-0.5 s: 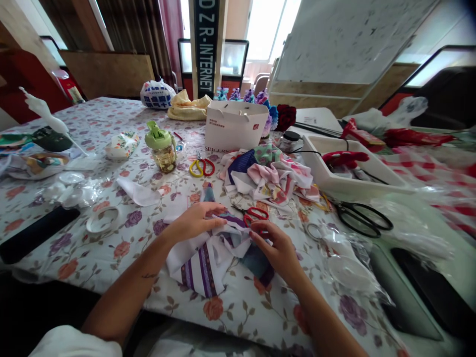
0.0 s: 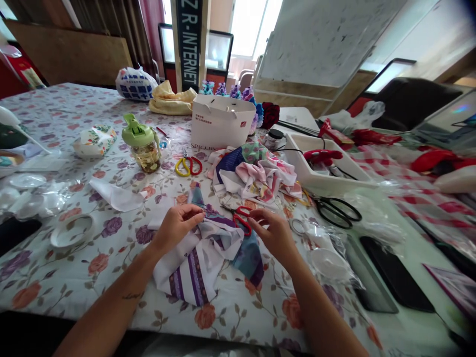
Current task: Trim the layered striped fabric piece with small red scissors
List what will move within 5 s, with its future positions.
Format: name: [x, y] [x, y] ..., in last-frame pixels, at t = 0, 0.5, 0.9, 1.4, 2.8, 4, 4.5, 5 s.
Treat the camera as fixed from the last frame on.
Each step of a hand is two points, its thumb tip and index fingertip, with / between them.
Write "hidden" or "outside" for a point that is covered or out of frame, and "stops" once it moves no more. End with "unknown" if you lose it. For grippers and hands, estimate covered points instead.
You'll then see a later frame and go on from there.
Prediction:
small red scissors: [240, 216] [246, 219] [264, 221] [260, 222] [297, 210] [234, 237] [233, 242] [231, 241]
purple, white and teal striped fabric: [210, 238] [213, 238] [220, 244] [214, 228] [210, 233] [210, 236] [212, 241] [209, 237]
left hand: [206, 213]/[204, 216] [204, 216]/[204, 216] [219, 227]/[219, 225] [244, 236]/[245, 229] [210, 206]/[209, 203] [214, 213]/[214, 203] [221, 223]/[221, 207] [211, 210]/[211, 202]
right hand: [248, 218]/[247, 217] [245, 219]/[249, 222] [246, 221]/[256, 226] [248, 225]/[256, 225] [286, 200]/[275, 204] [222, 231]/[228, 248] [220, 236]/[233, 249] [217, 240]/[232, 251]

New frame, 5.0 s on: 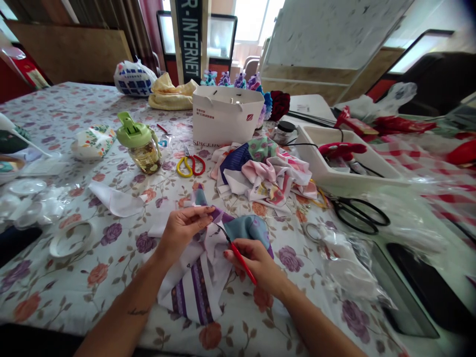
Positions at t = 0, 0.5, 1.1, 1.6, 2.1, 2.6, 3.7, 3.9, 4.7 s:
left hand: [214, 218]/[214, 209] [220, 227]/[219, 208] [223, 230]/[223, 211] [225, 232]/[223, 213] stops

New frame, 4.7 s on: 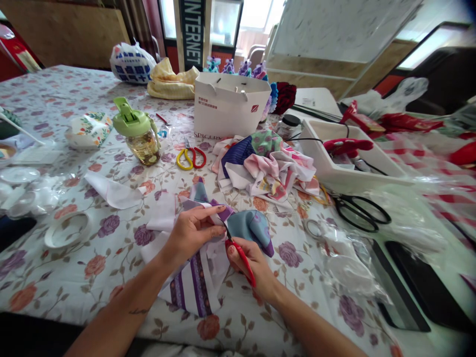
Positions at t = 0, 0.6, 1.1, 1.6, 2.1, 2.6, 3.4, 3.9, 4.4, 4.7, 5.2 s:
left hand: [226, 228]/[225, 207] [227, 227]/[225, 206] [227, 227]/[225, 206] [228, 229]/[226, 207] [227, 230]/[226, 207] [228, 229]/[226, 207] [226, 227]/[225, 207] [218, 213]/[219, 207] [222, 223]/[220, 205] [222, 222]/[219, 206] [223, 226]/[221, 206]

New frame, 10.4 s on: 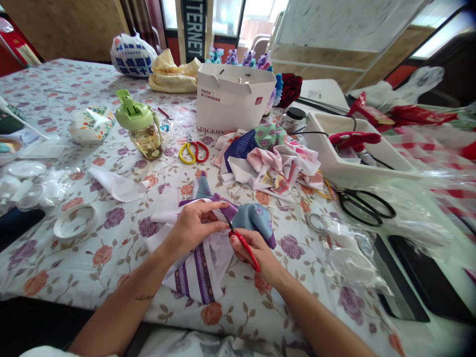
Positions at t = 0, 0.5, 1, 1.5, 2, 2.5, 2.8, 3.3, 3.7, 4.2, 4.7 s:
left hand: [229, 225]/[229, 204] [230, 224]/[229, 204] [229, 224]/[229, 203] [221, 204]/[223, 201] [226, 216]/[224, 201] stops

